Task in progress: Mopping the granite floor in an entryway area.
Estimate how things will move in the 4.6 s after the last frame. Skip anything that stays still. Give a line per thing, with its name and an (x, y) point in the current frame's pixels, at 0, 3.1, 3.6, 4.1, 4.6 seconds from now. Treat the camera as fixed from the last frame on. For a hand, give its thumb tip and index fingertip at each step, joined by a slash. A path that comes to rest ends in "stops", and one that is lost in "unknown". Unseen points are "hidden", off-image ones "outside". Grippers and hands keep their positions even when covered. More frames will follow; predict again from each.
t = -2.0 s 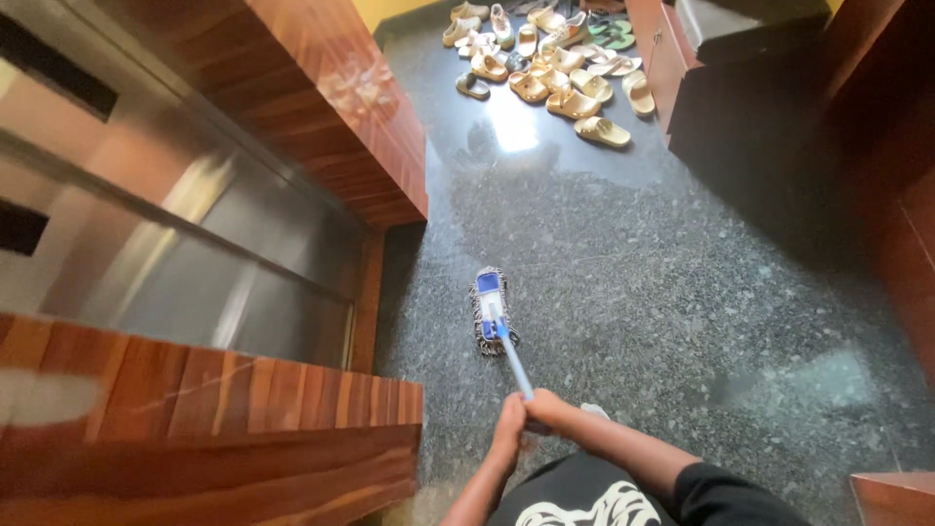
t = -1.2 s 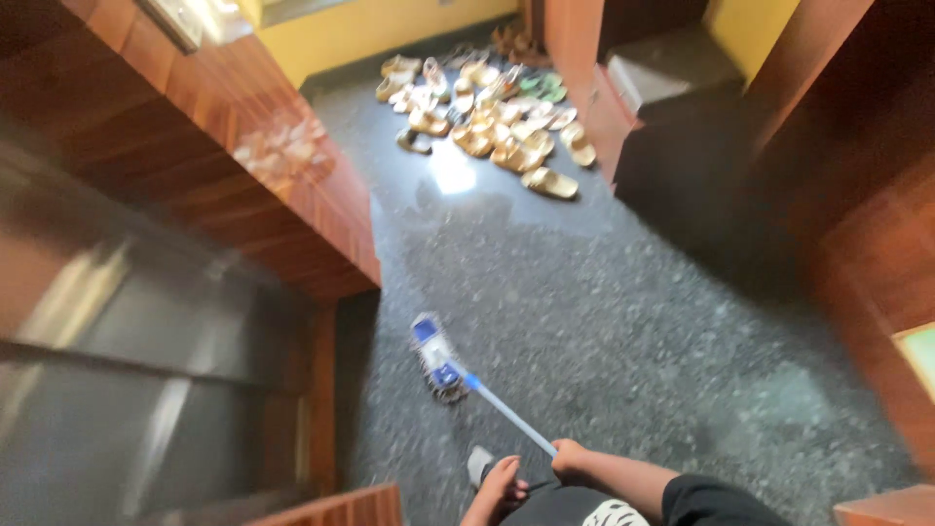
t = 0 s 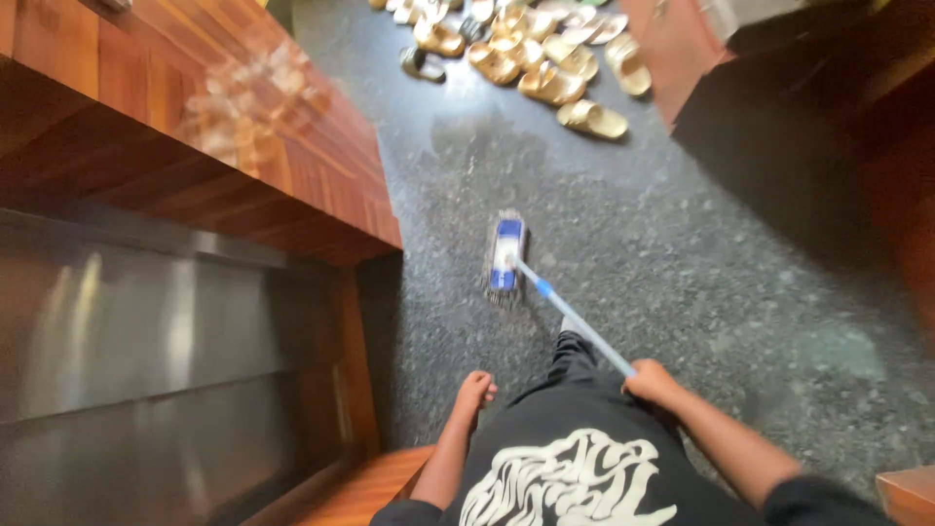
blue flat mop with long handle: (544, 288) (420, 152) (401, 139) (411, 147) (517, 175)
left hand: (490, 376)/(494, 377) (479, 198)/(488, 187) (463, 187)/(483, 174) (462, 204)/(488, 202) (483, 205)/(505, 203)
right hand: (624, 384)/(625, 381) (487, 216)/(489, 219) (472, 196)/(474, 195) (480, 222)/(488, 218) (517, 283)/(516, 293)

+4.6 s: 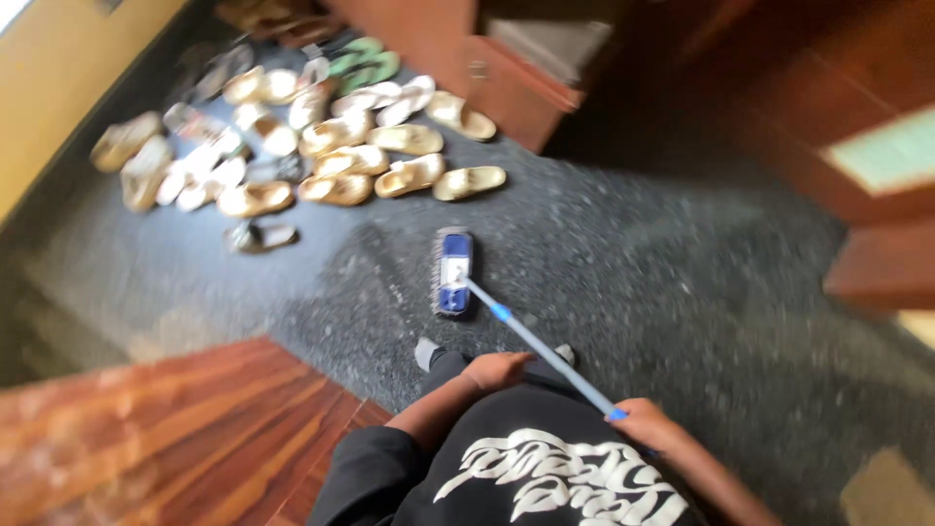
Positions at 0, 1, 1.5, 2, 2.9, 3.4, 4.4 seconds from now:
blue flat mop with long handle: (501, 311) (685, 300) (715, 223) (744, 302) (816, 362) (764, 340) (885, 377)
left hand: (522, 380)/(536, 360) (616, 350)/(628, 345) (628, 298)/(636, 297) (665, 279)/(670, 284) (746, 294)/(742, 290) (688, 281)/(670, 277) (811, 281)/(803, 273)
right hand: (605, 419)/(608, 425) (648, 392)/(637, 400) (664, 325)/(661, 320) (682, 411)/(683, 417) (723, 301)/(722, 286) (695, 306)/(682, 306) (787, 370)/(777, 365)

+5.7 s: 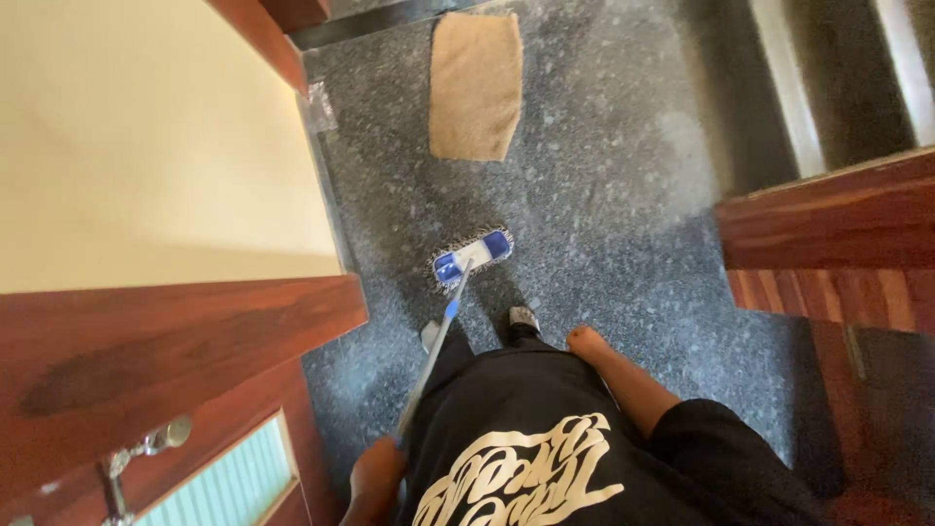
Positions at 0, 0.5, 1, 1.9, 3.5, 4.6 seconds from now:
blue flat mop with long handle: (451, 310) (439, 307) (457, 216) (591, 141) (629, 118) (660, 167)
left hand: (402, 461)/(397, 457) (381, 437)/(366, 433) (416, 304)/(412, 299) (548, 175)/(541, 173) (514, 125)/(509, 124) (593, 72)/(591, 67)
right hand: (567, 339)/(567, 341) (566, 362)/(569, 372) (513, 296)/(509, 304) (527, 170)/(534, 164) (522, 137)/(531, 135) (562, 124)/(560, 125)

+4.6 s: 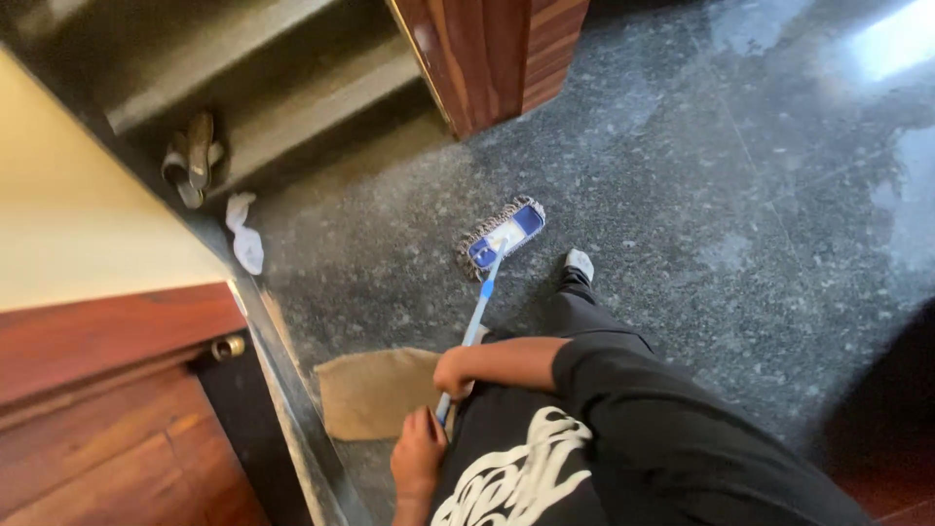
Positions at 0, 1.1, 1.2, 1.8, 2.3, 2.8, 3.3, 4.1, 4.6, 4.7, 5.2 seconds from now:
blue flat mop with long handle: (486, 289) (574, 171) stops
left hand: (435, 415)/(428, 415) (539, 294)/(528, 297) stops
right hand: (462, 390)/(461, 387) (545, 282)/(535, 279) (545, 283)/(534, 281) stops

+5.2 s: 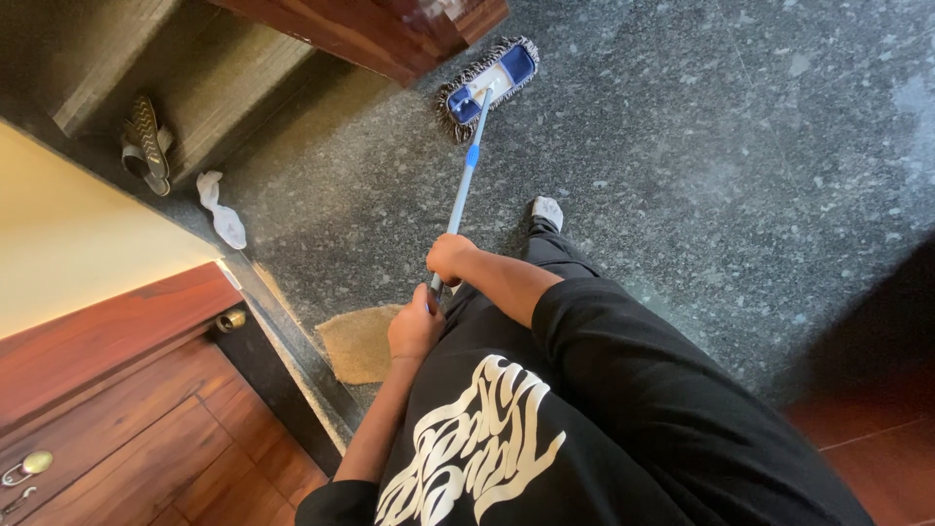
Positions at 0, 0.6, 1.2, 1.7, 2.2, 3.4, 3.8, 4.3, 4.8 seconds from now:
blue flat mop with long handle: (473, 155) (473, 155) (473, 156) (475, 156) (472, 151) (637, 180) (635, 196) (618, 189) (690, 139)
left hand: (433, 300)/(428, 295) (436, 301)/(429, 298) (435, 298)/(430, 291) (435, 294)/(431, 290) (430, 289)/(425, 282) (550, 275)/(541, 269) (563, 296)/(595, 287) (563, 280)/(591, 283) (617, 251)/(651, 241)
right hand: (457, 277)/(447, 276) (457, 278)/(448, 275) (458, 274)/(451, 273) (459, 272)/(449, 269) (457, 271)/(449, 269) (580, 248)/(582, 250) (567, 301)/(595, 278) unknown

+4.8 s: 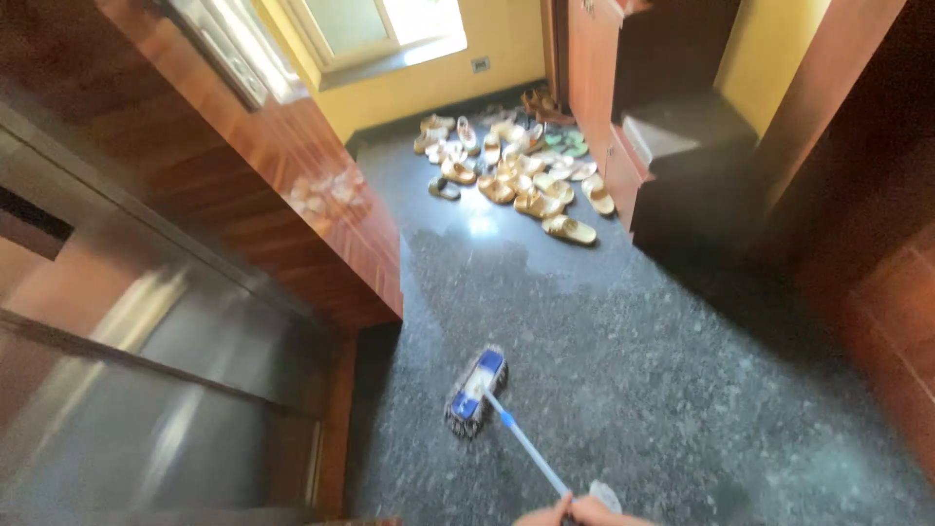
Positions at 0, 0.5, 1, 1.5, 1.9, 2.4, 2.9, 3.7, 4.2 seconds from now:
blue flat mop with long handle: (507, 419) (503, 393) (484, 376) (476, 365) (467, 328) (469, 296) (485, 293) (447, 233) (449, 240)
left hand: (576, 509)/(577, 474) (575, 491)/(560, 446) (557, 460)/(557, 449) (526, 441)/(545, 431) (524, 382)/(535, 371) (539, 313)/(539, 307) (562, 288)/(563, 293) (506, 202)/(512, 204) (499, 174)/(500, 177)
right hand: (556, 504)/(561, 510) (560, 489)/(566, 493) (554, 465)/(566, 469) (539, 455)/(558, 463) (531, 391)/(543, 393) (540, 337)/(547, 341) (565, 302)/(569, 304) (511, 201)/(520, 199) unknown

